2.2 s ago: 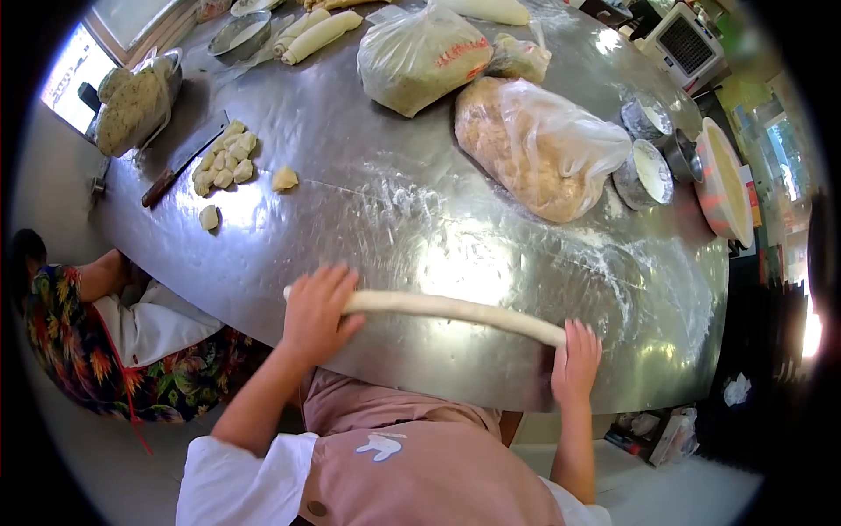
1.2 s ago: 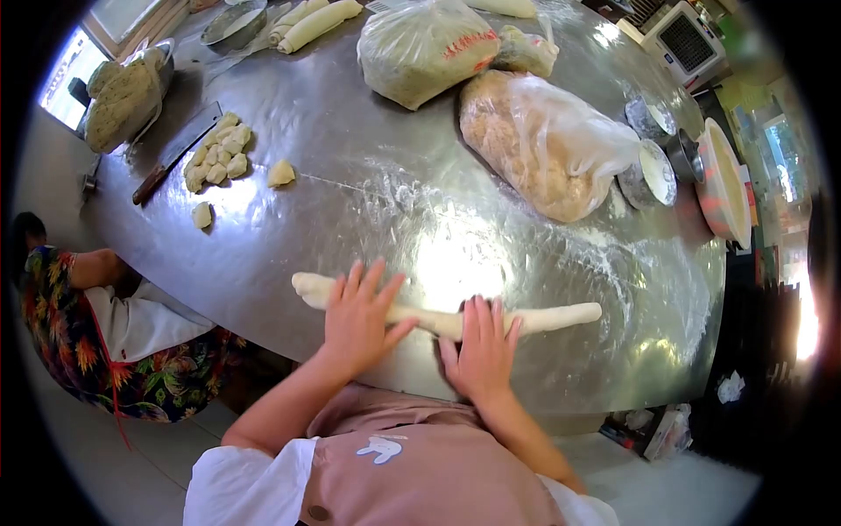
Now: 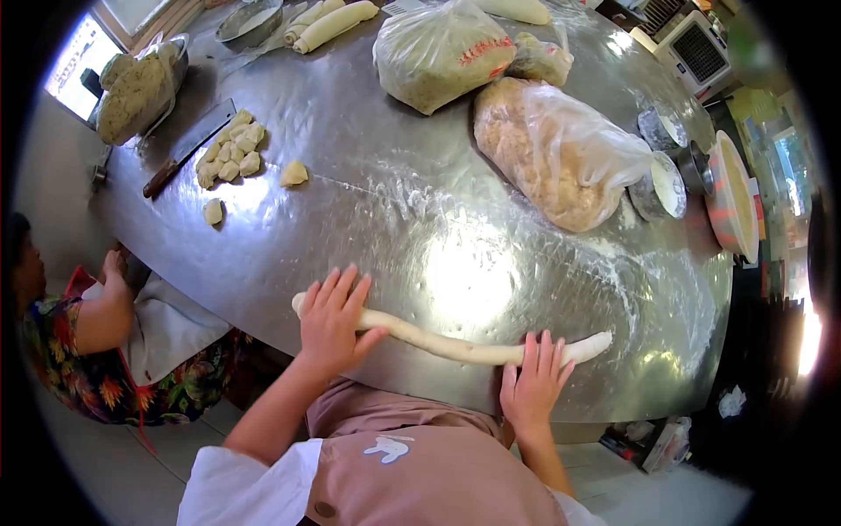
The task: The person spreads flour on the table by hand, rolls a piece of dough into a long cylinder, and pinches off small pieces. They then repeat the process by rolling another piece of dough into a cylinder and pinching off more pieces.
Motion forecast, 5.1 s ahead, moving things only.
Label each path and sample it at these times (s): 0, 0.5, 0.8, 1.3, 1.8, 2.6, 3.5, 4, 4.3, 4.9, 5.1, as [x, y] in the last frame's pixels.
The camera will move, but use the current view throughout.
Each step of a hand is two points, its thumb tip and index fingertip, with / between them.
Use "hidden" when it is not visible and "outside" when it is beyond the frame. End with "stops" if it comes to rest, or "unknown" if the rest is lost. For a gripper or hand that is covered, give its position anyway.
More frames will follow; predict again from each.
long white dough rope: [451, 347] [470, 302] [485, 236] [518, 208] [509, 254] [377, 319] [363, 329] [344, 330] [334, 329] [320, 326] [322, 327]
left hand: [380, 325]/[362, 280] [456, 318]/[456, 287] [449, 234]/[441, 211] [439, 192]/[447, 162] [394, 248]/[410, 229] [364, 339]/[348, 311] [495, 357]/[500, 332] [497, 367]/[499, 344] [485, 346]/[470, 269] [477, 349]/[475, 336] [488, 359]/[490, 335]
right hand: [509, 365]/[532, 337] [522, 328]/[543, 303] [534, 271]/[558, 259] [601, 254]/[618, 240] [619, 311]/[626, 300] [506, 354]/[521, 327] [498, 331]/[504, 331] [513, 274]/[520, 266] [464, 338]/[467, 319] [467, 295]/[482, 297] [486, 266]/[497, 255]

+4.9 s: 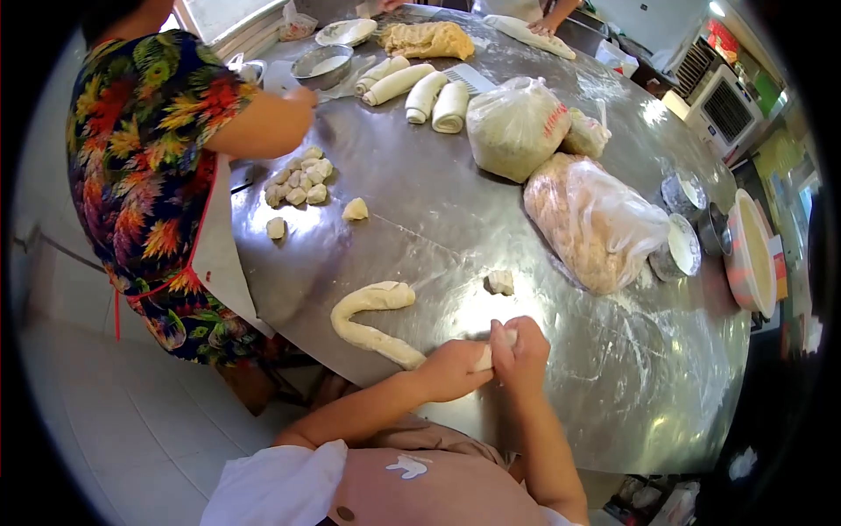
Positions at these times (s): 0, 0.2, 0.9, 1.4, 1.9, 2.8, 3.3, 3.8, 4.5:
long white dough rope: [361, 335] [364, 336] [366, 341] [369, 346] [363, 341] [366, 342] [377, 351] [376, 342] [388, 334]
left hand: [497, 375]/[496, 365] [505, 383]/[509, 363] [480, 369]/[486, 357] [488, 364]/[478, 298] [477, 366]/[482, 348] [465, 357]/[475, 325] [492, 386]/[493, 369] [465, 363]/[476, 319] [477, 366]/[474, 323]
right hand: [493, 325]/[506, 329] [512, 304]/[522, 297] [475, 345]/[489, 343] [483, 333]/[493, 311] [461, 345]/[473, 337] [463, 336]/[471, 328] [484, 295]/[497, 285] [466, 330]/[470, 328] [484, 290]/[499, 277]

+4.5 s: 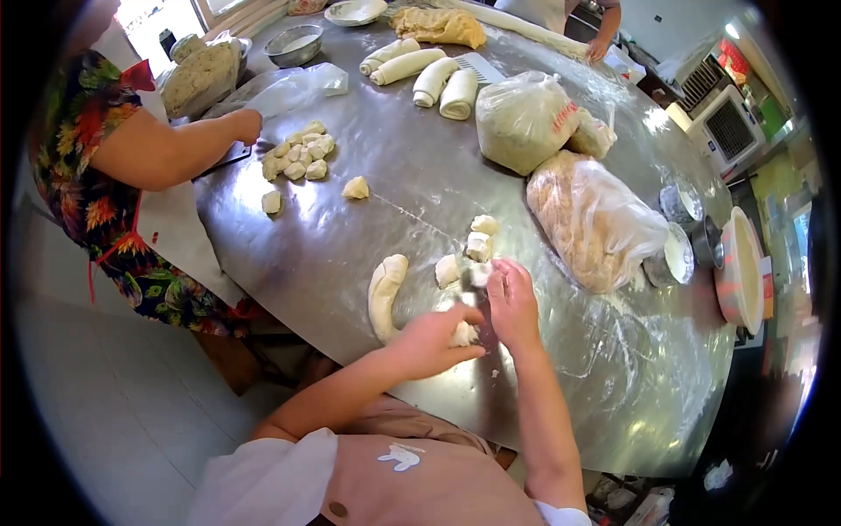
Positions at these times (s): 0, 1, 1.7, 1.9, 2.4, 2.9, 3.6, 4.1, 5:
long white dough rope: [382, 320] [398, 315] [391, 301] [394, 306] [412, 323] [414, 330] [414, 321] [418, 329] [422, 329]
left hand: [475, 358]/[474, 313] [484, 354]/[481, 330] [462, 344]/[471, 336] [470, 345]/[470, 334] [475, 365]/[481, 327] [477, 375]/[486, 348] [479, 359]/[501, 306] [487, 352]/[489, 343] [485, 354]/[501, 317]
right hand: [486, 279]/[501, 267] [472, 253]/[486, 244] [446, 323]/[465, 310] [462, 299]/[477, 297] [605, 322]/[612, 316] [583, 309]/[606, 292] [492, 327]/[489, 326] [496, 318]/[509, 317] [496, 324]/[499, 326]

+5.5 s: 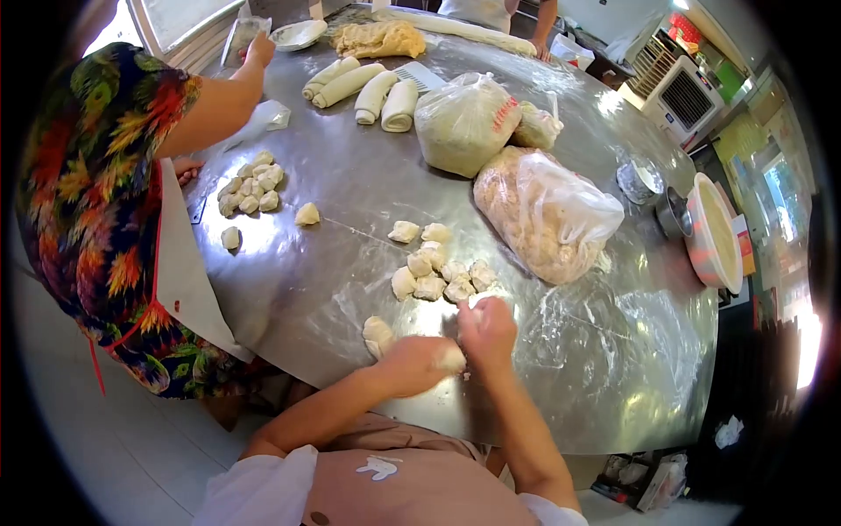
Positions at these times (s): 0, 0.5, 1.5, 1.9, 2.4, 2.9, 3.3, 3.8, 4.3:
long white dough rope: [390, 347] [397, 348] [392, 356] [444, 350] [431, 349] [418, 343] [417, 345] [414, 344] [423, 339]
left hand: [455, 367]/[457, 354] [454, 360]/[466, 303] [450, 361]/[452, 298] [447, 359]/[455, 342] [447, 356]/[444, 325] [425, 354]/[427, 329] [430, 362]/[428, 348] [427, 352]/[410, 282] [423, 359]/[426, 344]
right hand: [465, 305]/[477, 309] [444, 349]/[449, 342] [432, 360]/[439, 342] [436, 342]/[448, 338] [457, 289]/[472, 271] [416, 334]/[427, 326] [419, 316]/[433, 314] [403, 346]/[412, 332] [404, 332]/[418, 329]

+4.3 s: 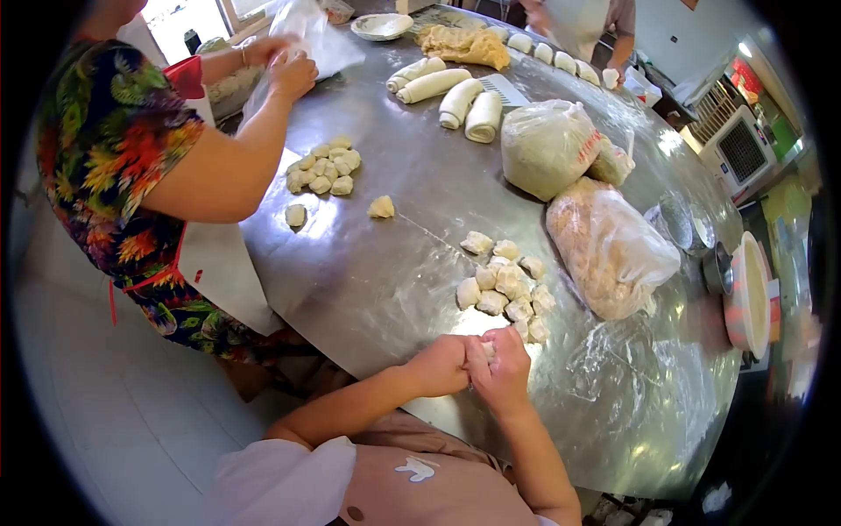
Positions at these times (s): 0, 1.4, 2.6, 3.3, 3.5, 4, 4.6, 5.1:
bunch of small pinched dough pieces: [506, 285] [506, 285] [489, 248] [321, 198] stops
left hand: [478, 371]/[483, 356] [488, 387]/[493, 376] [475, 275]/[487, 218] [333, 228]/[279, 193] [341, 223]/[287, 192] [301, 96]/[286, 101] [373, 64]/[380, 77] [470, 105]/[439, 96]
right hand: [470, 340]/[484, 340] [493, 329]/[507, 330] [477, 281]/[498, 215] [475, 183]/[494, 172] [389, 190]/[408, 173] [413, 205]/[424, 191] [402, 212]/[411, 199] [409, 236]/[420, 211]

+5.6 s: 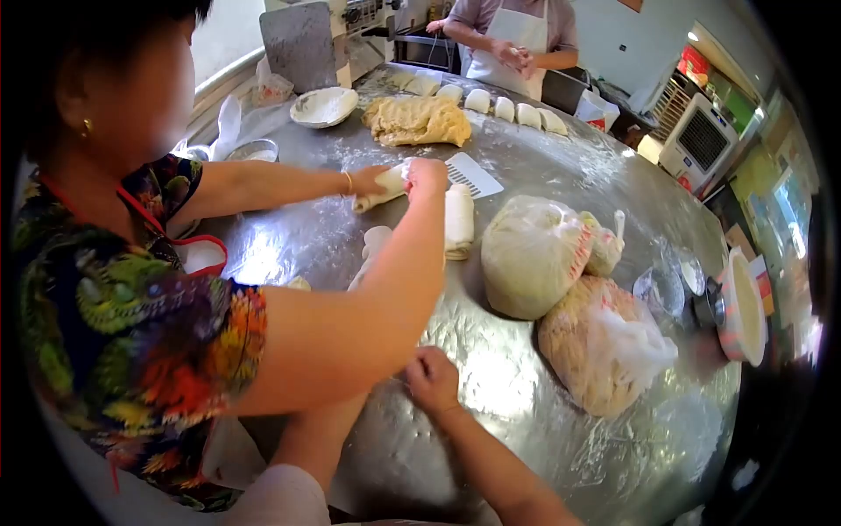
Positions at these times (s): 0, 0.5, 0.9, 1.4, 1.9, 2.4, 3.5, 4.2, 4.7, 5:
thick rolled white dough log: [477, 317] [536, 459] [535, 446] [535, 474] [525, 474] [542, 477] [513, 477] [509, 502] [500, 506] [508, 477]
left hand: [410, 239]/[418, 240] [532, 471]/[537, 428] [520, 466]/[535, 428] [511, 488]/[512, 455] [491, 485]/[481, 463] [528, 495]/[537, 467] [457, 480]/[443, 460] [509, 514]/[514, 485] [466, 514]/[465, 484] [469, 439]/[460, 405]
right hand: [408, 359]/[412, 359] [488, 499]/[486, 491] [536, 468]/[557, 440] [554, 490]/[569, 470] [521, 494]/[542, 476] [549, 494]/[574, 475] [560, 492]/[577, 478] [524, 509]/[544, 487] [547, 518]/[567, 498] [584, 454]/[608, 437]

